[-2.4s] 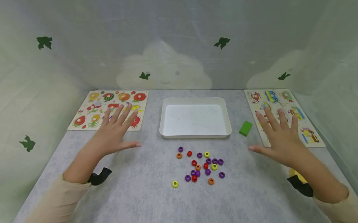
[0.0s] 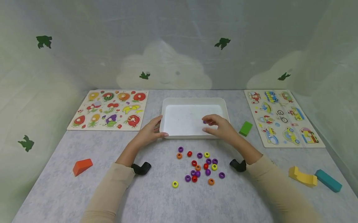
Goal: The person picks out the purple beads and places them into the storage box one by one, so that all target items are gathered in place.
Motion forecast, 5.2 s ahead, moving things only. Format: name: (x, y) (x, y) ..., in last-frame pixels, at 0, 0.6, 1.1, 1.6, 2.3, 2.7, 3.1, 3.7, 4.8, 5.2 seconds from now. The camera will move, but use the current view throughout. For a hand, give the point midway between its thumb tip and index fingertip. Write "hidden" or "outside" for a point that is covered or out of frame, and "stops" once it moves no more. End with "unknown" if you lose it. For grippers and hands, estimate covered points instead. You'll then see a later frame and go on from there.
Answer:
purple bead: (200, 155) (199, 155) (205, 124) (206, 126) stops
purple bead: (181, 150) (181, 150) (181, 150) (181, 150) (181, 150) (181, 150) (188, 131) (201, 125) stops
purple bead: (215, 162) (215, 162) (215, 162) (215, 162) (215, 162) (215, 162) (215, 162) (215, 162) (214, 161) (213, 144)
right hand: (197, 125) (192, 156) (198, 125) (199, 127) (178, 148) (174, 149) (183, 132) (195, 126) (208, 160) (207, 144)

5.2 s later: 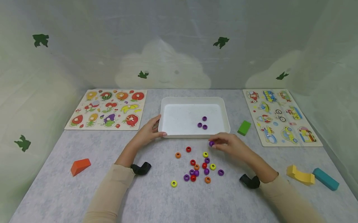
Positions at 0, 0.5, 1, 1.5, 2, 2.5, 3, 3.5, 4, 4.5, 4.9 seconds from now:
purple bead: (211, 144) (205, 119) (207, 125) stops
purple bead: (207, 160) (207, 160) (207, 160) (207, 160) (206, 161) (204, 122) (203, 121) stops
purple bead: (220, 172) (220, 172) (220, 172) (220, 172) (220, 172) (220, 172) (220, 172) (220, 172) (220, 172) (218, 153) (210, 121)
right hand: (206, 143) (200, 120) (200, 119) (203, 152) (200, 160) (199, 123) (197, 121) (206, 133) (214, 171) (212, 153) (204, 121)

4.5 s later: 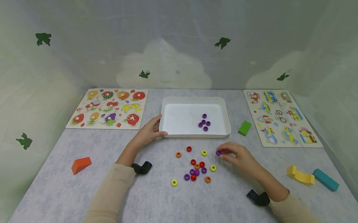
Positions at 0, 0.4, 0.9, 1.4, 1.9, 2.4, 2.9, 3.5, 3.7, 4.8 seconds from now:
purple bead: (219, 152) (211, 120) (206, 123) (208, 124) stops
purple bead: (204, 170) (204, 170) (204, 170) (204, 170) (204, 169) (204, 152) (205, 123) (206, 126) stops
purple bead: (197, 173) (197, 173) (197, 173) (197, 173) (197, 173) (197, 173) (197, 173) (197, 173) (197, 173) (201, 148)
right hand: (213, 153) (205, 121) (199, 123) (199, 130) (198, 170) (198, 153) (199, 122) (195, 124) (193, 134) (194, 149)

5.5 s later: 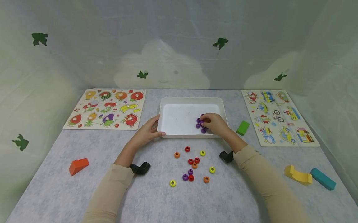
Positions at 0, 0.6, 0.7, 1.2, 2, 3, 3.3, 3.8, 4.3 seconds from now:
purple bead: (190, 172) (190, 172) (190, 172) (190, 173) (200, 121) (202, 123) (202, 123) (202, 123) hidden
purple bead: (185, 177) (185, 177) (185, 177) (185, 177) (185, 177) (185, 177) (185, 177) (185, 176) (198, 123)
right hand: (195, 122) (190, 142) (189, 153) (185, 174) (196, 123) (184, 149) (177, 174) (178, 177) (192, 125)

